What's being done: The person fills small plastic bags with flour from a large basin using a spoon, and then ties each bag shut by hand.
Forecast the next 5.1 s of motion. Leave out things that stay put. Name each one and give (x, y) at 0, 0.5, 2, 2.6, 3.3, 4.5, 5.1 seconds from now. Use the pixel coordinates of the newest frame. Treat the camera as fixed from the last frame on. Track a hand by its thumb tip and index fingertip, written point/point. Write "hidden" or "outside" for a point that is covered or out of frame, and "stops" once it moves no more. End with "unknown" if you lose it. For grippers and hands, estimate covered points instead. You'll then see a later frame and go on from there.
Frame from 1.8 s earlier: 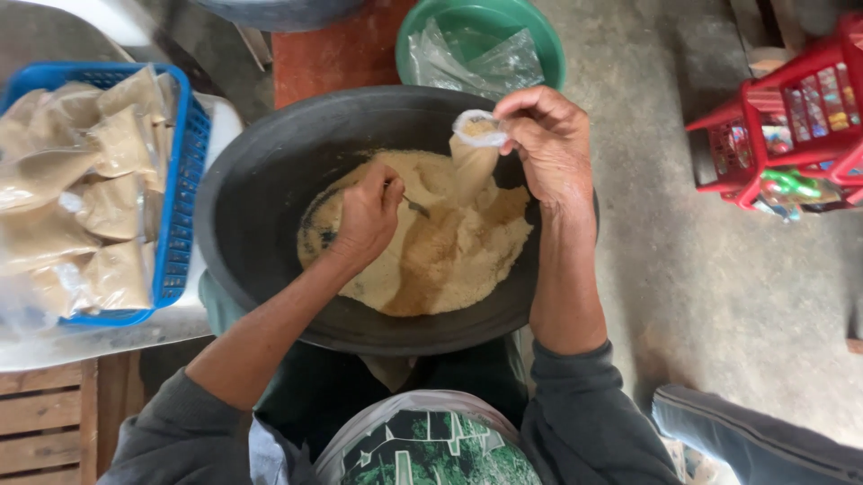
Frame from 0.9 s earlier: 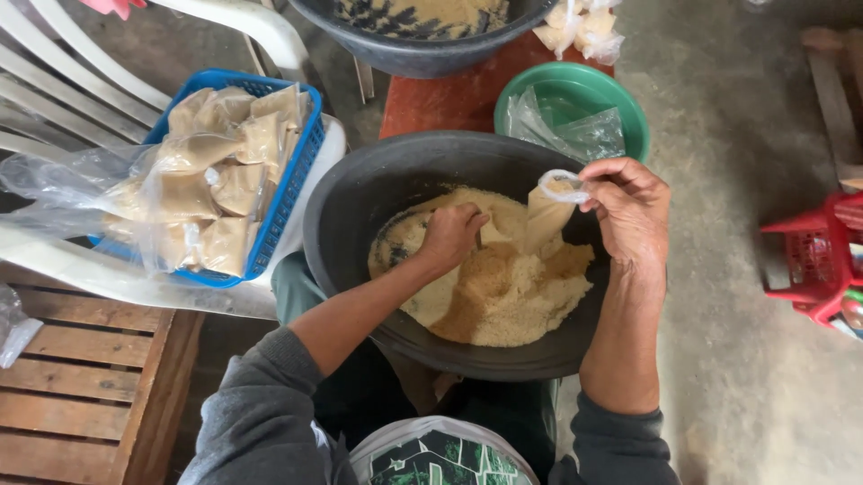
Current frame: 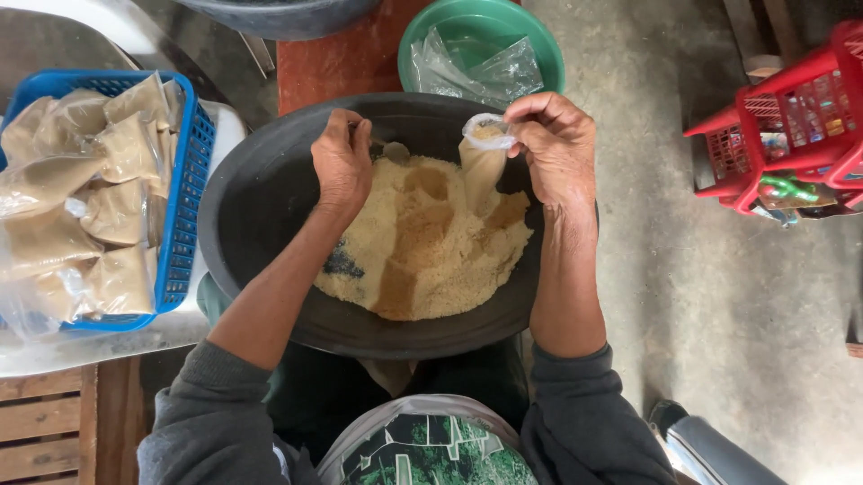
small clear plastic bag of flour: (484, 162) (485, 165) (488, 162) (478, 168) (415, 209) (362, 185) (378, 186)
metal spoon: (386, 150) (409, 166) (419, 165) (425, 146) (393, 128) stops
left hand: (366, 124)/(361, 126) (388, 132)/(385, 140) (422, 125)/(413, 124) (413, 134)/(414, 108) (382, 138)/(402, 182) (354, 133)/(355, 157) (374, 149)/(357, 165)
right hand: (509, 125)/(510, 108) (512, 127)/(508, 117) (513, 126)/(512, 110) (507, 133)/(503, 117) (430, 184)/(410, 170) (378, 163)/(386, 160) (411, 152)/(424, 150)

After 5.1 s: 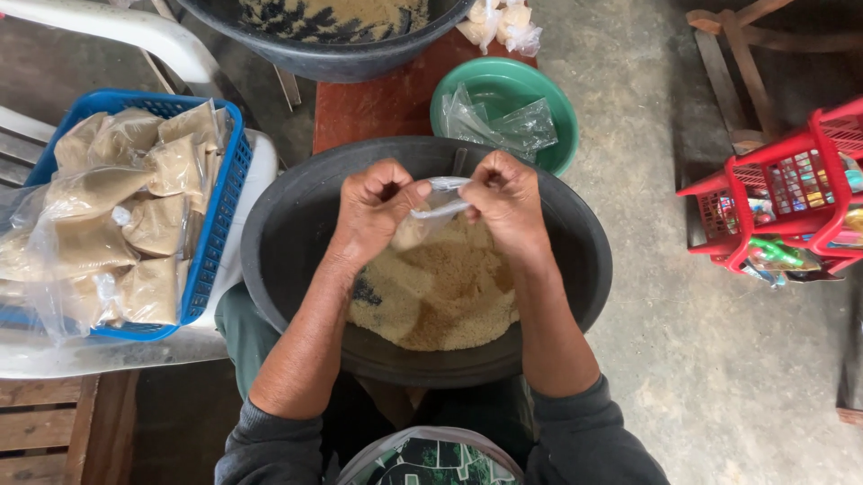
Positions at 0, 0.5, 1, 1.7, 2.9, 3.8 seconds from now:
small clear plastic bag of flour: (429, 216) (448, 234) (417, 249) (412, 261) (419, 282) (422, 252)
left hand: (431, 183)/(413, 195) (443, 292)/(474, 204) (445, 237)/(435, 251) (456, 239)/(444, 264) (463, 277)/(441, 296) (456, 240)/(441, 271)
right hand: (460, 188)/(472, 188) (482, 207)/(498, 195) (472, 181)/(484, 153) (455, 199)/(454, 199) (462, 258)/(455, 253) (453, 263)/(442, 181)

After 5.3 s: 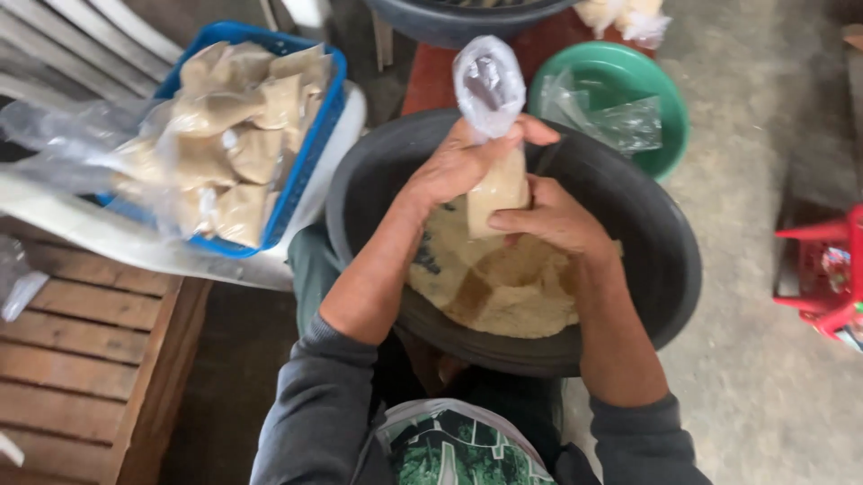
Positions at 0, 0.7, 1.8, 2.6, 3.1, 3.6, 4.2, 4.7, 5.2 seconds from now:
small clear plastic bag of flour: (495, 168) (485, 168) (475, 151) (500, 175) (506, 198) (522, 187) (568, 194) (565, 209) (551, 206)
left hand: (524, 118)/(553, 121) (491, 84)/(496, 143) (457, 68)/(475, 108) (550, 156)/(565, 174) (537, 129)/(556, 128) (555, 177)/(571, 144) (536, 259)/(569, 195) (543, 270)/(576, 214) (534, 259)/(563, 208)
right hand: (487, 227)/(489, 198) (490, 234)/(481, 184) (490, 213)/(485, 182) (489, 230)/(486, 162) (480, 228)/(471, 200) (528, 174)/(515, 166) (599, 137)/(580, 149) (586, 139)/(568, 156) (543, 149)/(531, 169)

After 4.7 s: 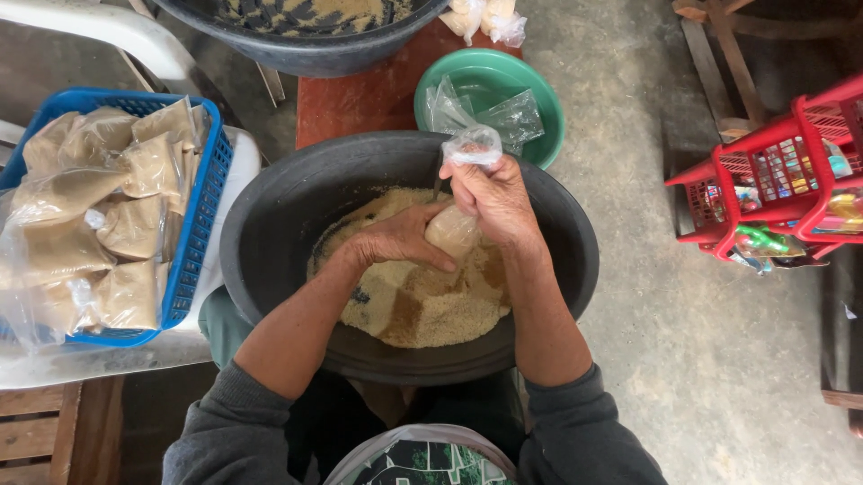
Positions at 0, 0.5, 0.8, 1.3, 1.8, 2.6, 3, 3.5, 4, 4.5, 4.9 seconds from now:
small clear plastic bag of flour: (457, 218) (442, 219) (457, 224) (455, 230) (431, 273) (429, 274) (394, 211) (390, 199) (400, 205) (392, 208) (372, 192)
left hand: (453, 280)/(473, 219) (444, 271)/(459, 216) (445, 281)/(472, 221) (447, 278)/(470, 222) (460, 311)/(482, 270) (473, 254)/(461, 292) (394, 158)/(427, 192) (393, 164)/(420, 151) (411, 194)/(446, 179) (394, 177)/(427, 162) (353, 160)/(370, 156)
right hand: (455, 151)/(445, 169) (415, 171)/(411, 190) (462, 153)/(459, 184) (450, 171)/(443, 178) (420, 190)/(406, 207) (452, 161)/(430, 170) (473, 144)/(452, 131) (403, 248)/(394, 197) (374, 245)/(377, 212) (385, 208)/(381, 208) (400, 221)/(404, 225)

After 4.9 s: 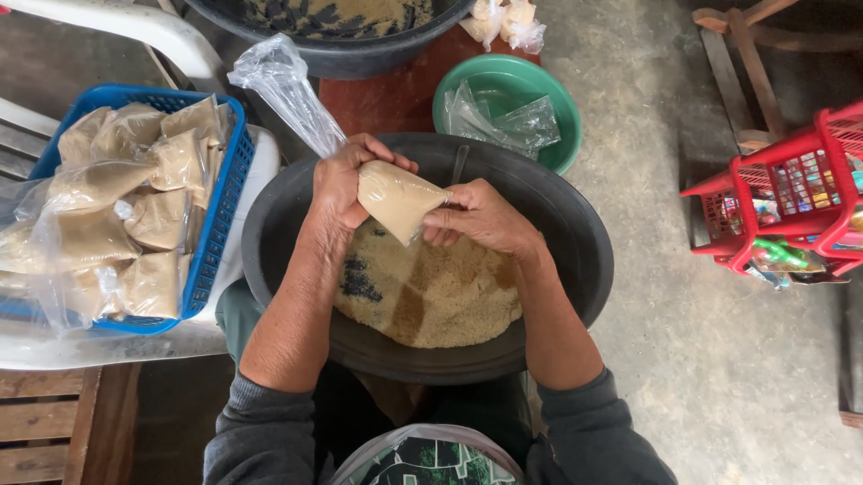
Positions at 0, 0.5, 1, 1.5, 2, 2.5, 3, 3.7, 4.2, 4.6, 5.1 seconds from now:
small clear plastic bag of flour: (391, 193) (389, 196) (384, 192) (374, 178) (402, 203) (413, 203) (406, 205) (433, 277) (438, 293) (434, 300) (433, 299)
left hand: (373, 161)/(390, 157) (369, 164)/(386, 161) (363, 159)/(380, 155) (346, 145)/(363, 142) (403, 184)/(439, 172) (419, 197)/(453, 185) (406, 181)/(438, 173) (487, 278)/(485, 265) (466, 271)/(490, 290) (471, 279)/(486, 306) (463, 286)/(477, 312)
right hand: (418, 222)/(421, 226) (435, 203)/(432, 209) (433, 207)/(433, 181) (395, 237)/(401, 234) (408, 251)/(406, 203) (382, 247)/(398, 203) (405, 238)/(410, 200) (432, 181)/(433, 215) (495, 139)/(490, 177) (526, 132)/(519, 172) (551, 128)/(543, 166)

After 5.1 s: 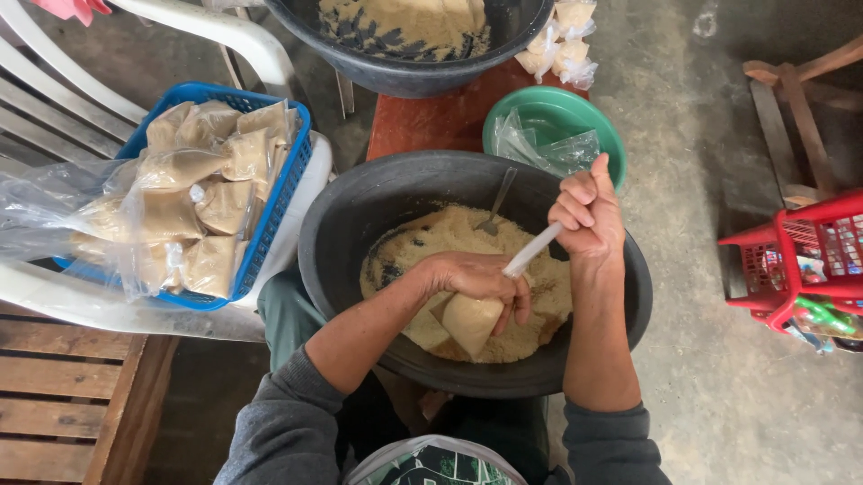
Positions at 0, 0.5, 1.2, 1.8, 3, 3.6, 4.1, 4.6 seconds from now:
small clear plastic bag of flour: (476, 310) (468, 216) (468, 216) (472, 247) (486, 257) (477, 265) (470, 265) (462, 218)
left hand: (510, 299)/(520, 326) (466, 184)/(500, 174) (474, 202)/(510, 199) (508, 223)/(522, 219) (525, 224)/(516, 239) (523, 233)/(509, 262) (519, 239)/(497, 265) (468, 164)/(472, 199)
right hand: (609, 159)/(596, 194) (531, 178)/(495, 178) (438, 254)/(455, 215) (473, 219)/(471, 191) (535, 177)/(525, 210) (574, 166)/(565, 196) (611, 160)/(594, 199) (526, 179)/(488, 188)

